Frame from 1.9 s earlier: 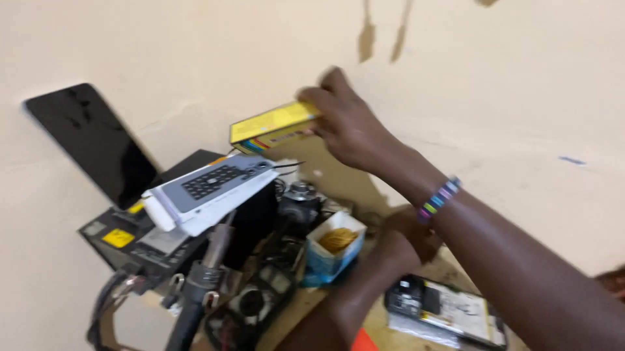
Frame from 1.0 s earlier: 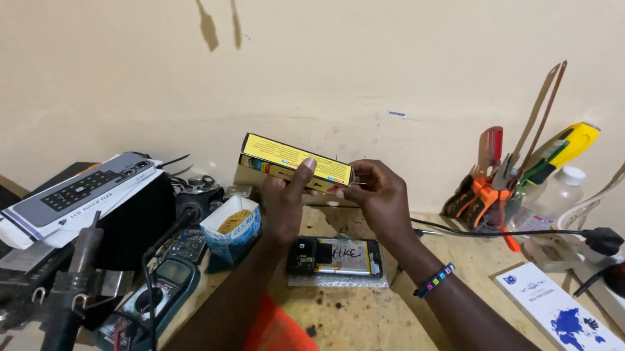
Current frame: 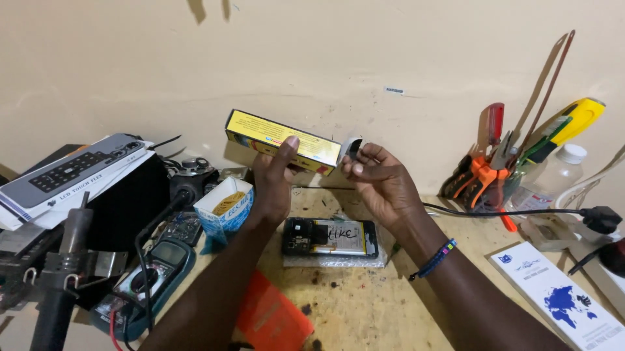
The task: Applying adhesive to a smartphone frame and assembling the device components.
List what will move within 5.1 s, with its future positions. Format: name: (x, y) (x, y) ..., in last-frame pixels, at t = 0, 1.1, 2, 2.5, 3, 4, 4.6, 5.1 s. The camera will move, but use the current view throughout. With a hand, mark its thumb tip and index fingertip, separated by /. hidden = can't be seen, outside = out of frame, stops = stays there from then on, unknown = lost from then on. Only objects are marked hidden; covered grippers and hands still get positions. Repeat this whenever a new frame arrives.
yellow glue carton: (283, 142) (296, 148) (316, 186) stops
yellow T-7000 glue tube: hidden (367, 156) (365, 163) (347, 178) (329, 184) (331, 185) (314, 170) (316, 167)
small black glue cap: hidden (378, 157) (412, 150) (385, 159) (355, 171) (366, 172) hidden hidden
left hand: (296, 136)/(292, 134) (299, 146)/(287, 139) (318, 163)/(333, 202) (347, 191)/(339, 170) (341, 196)/(328, 175) (338, 198)/(331, 173) (334, 176)/(318, 167) (312, 150)/(329, 152)
right hand: (354, 166)/(361, 152) (384, 159)/(380, 156) (419, 143)/(411, 148) (392, 149)/(384, 154) (360, 161)/(356, 180) (366, 176)/(359, 171) (375, 209)/(370, 210) (335, 226)/(334, 182)

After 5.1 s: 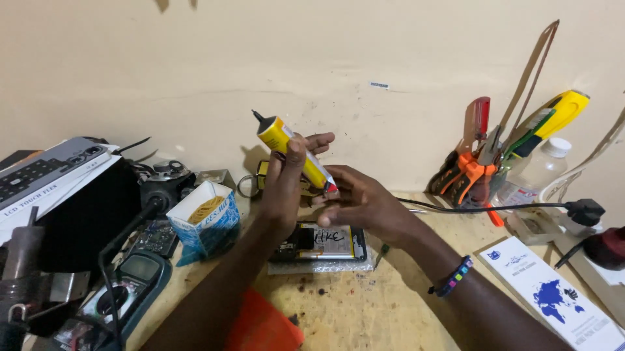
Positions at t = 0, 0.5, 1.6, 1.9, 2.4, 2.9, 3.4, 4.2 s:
yellow T-7000 glue tube: (298, 156) (349, 160) (388, 162) (392, 158) (390, 151) (394, 143) (370, 155) (369, 155)
opened black smartphone: (318, 242) (318, 242) (323, 228) (316, 208) (312, 195) (315, 195) (323, 204) (325, 206)
left hand: (295, 137)/(311, 139) (361, 176)/(360, 169) (331, 259)/(334, 200) (334, 231)/(322, 184) (331, 175)/(328, 167) (334, 180)/(324, 157) (344, 187)/(330, 165) (342, 185)/(328, 165)
right hand: (319, 218)/(317, 172) (388, 145)/(371, 158) (400, 133)/(385, 142) (406, 129)/(392, 136) (406, 130)/(396, 136) (390, 136)/(396, 131) (359, 158)/(373, 147) (358, 156)/(374, 142)

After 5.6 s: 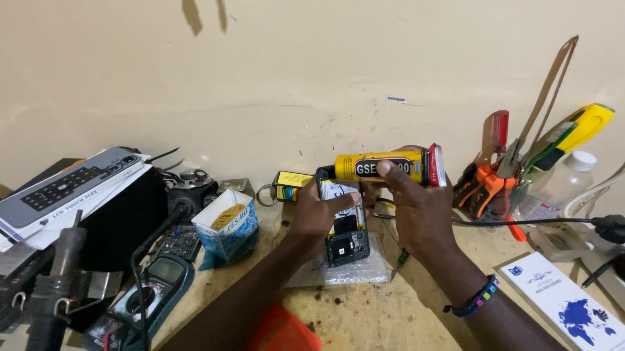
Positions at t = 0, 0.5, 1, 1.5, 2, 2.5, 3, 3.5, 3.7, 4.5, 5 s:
yellow T-7000 glue tube: (389, 167) (395, 164) (399, 162) (399, 161) (403, 162) (408, 163) (414, 159) (413, 159) (412, 161) (411, 164) (410, 167)
opened black smartphone: (343, 216) (341, 214) (342, 213) (339, 211) (340, 212) (341, 214) (339, 211) (336, 208) stops
left hand: (360, 197)/(346, 177) (359, 197)/(347, 178) (358, 194)/(348, 176) (357, 193)/(348, 176) (357, 195)/(348, 178) (359, 193)/(350, 176) (357, 192)/(346, 174) (355, 188)/(343, 172) stops
right hand: (382, 167)/(396, 155) (387, 167)/(399, 157) (392, 161)/(402, 153) (393, 161)/(403, 155) (400, 156)/(410, 150) (404, 160)/(412, 154) (404, 160)/(418, 154) (401, 160)/(421, 148) (400, 161)/(420, 149) (398, 164)/(419, 150) (395, 166)/(418, 149)

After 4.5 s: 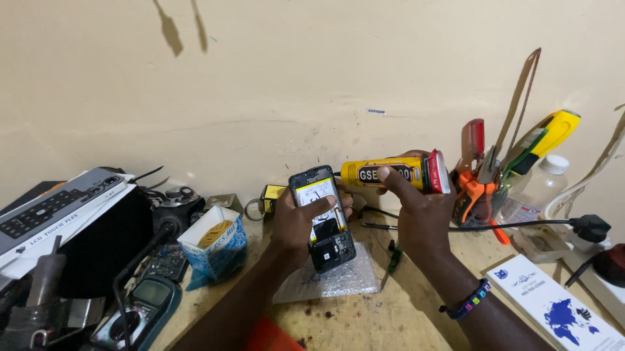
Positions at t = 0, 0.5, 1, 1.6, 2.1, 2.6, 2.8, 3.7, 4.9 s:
yellow T-7000 glue tube: (394, 174) (392, 177) (391, 179) (394, 169) (385, 191) (375, 203) (368, 208) (368, 206) (390, 170)
opened black smartphone: (322, 218) (319, 217) (319, 218) (328, 227) (330, 226) (325, 215) (325, 216) (335, 210) (337, 221)
left hand: (337, 201)/(326, 184) (336, 198)/(326, 184) (335, 198)/(326, 185) (322, 191)/(344, 195) (318, 181)/(338, 191) (308, 176)/(320, 182) (307, 176)/(316, 178) (319, 184)/(336, 182) (337, 196)/(348, 199)
right hand: (381, 174)/(401, 159) (378, 176)/(400, 159) (377, 179)/(398, 162) (395, 159)/(394, 162) (392, 168)/(382, 181) (377, 178)/(361, 188) (371, 180)/(359, 186) (380, 181)/(374, 185) (380, 167)/(388, 161)

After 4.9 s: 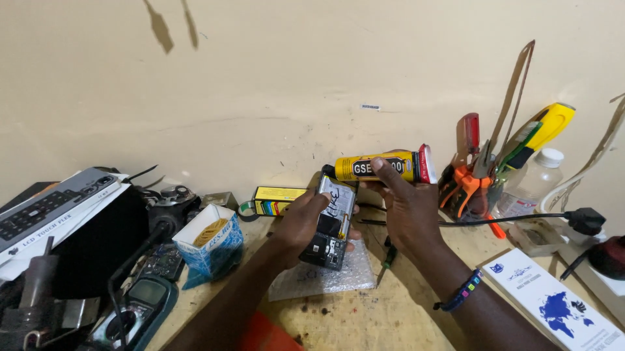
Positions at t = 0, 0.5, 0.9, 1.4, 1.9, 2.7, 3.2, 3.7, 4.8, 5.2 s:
yellow T-7000 glue tube: (383, 167) (383, 167) (382, 170) (382, 170) (380, 172) (382, 172) (377, 177) (375, 178) (372, 184) (370, 182)
left hand: (330, 194)/(342, 197) (333, 194)/(344, 198) (333, 196)/(342, 196) (332, 195)/(342, 193) (333, 195)/(341, 193) (327, 190)/(344, 201) (287, 168)/(347, 194) (283, 166)/(347, 191) (280, 170)/(347, 193) (279, 169)/(347, 194)
right hand: (372, 163)/(381, 157) (374, 164)/(385, 158) (373, 165)/(383, 159) (373, 169)/(383, 165) (373, 169)/(382, 164) (374, 166)/(383, 160) (368, 171)/(378, 165) (365, 176)/(375, 168) (359, 182)/(371, 172) (362, 180)/(371, 172)

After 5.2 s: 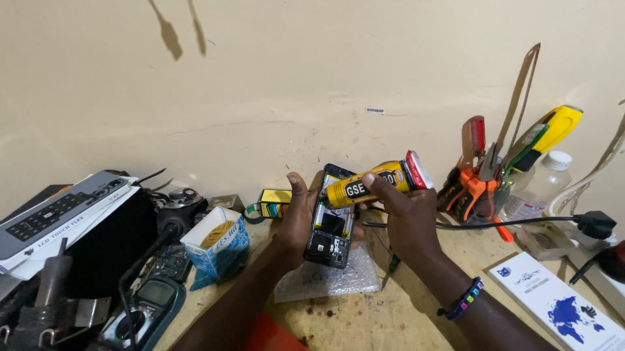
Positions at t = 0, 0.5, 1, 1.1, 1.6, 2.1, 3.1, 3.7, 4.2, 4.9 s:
yellow T-7000 glue tube: (376, 183) (372, 188) (372, 186) (373, 185) (367, 190) (368, 188) (359, 199) (355, 206) (353, 207) (354, 201)
opened black smartphone: (331, 216) (331, 215) (330, 212) (330, 212) (328, 210) (328, 209) (328, 208) (324, 208) stops
left hand: (285, 170)/(353, 195) (282, 171)/(350, 193) (283, 169)/(349, 189) (281, 170)/(348, 189) (282, 169)/(349, 187) (277, 169)/(347, 184) (272, 170)/(346, 183) (268, 166)/(345, 181) (263, 163)/(341, 180) (267, 167)/(342, 182)
right hand: (367, 181)/(376, 173) (359, 188)/(369, 179) (359, 185)/(370, 175) (361, 184)/(371, 175) (355, 193)/(363, 182) (356, 191)/(365, 181) (346, 201)/(355, 187) (343, 204)/(350, 189) (341, 208)/(348, 191) (344, 201)/(352, 188)

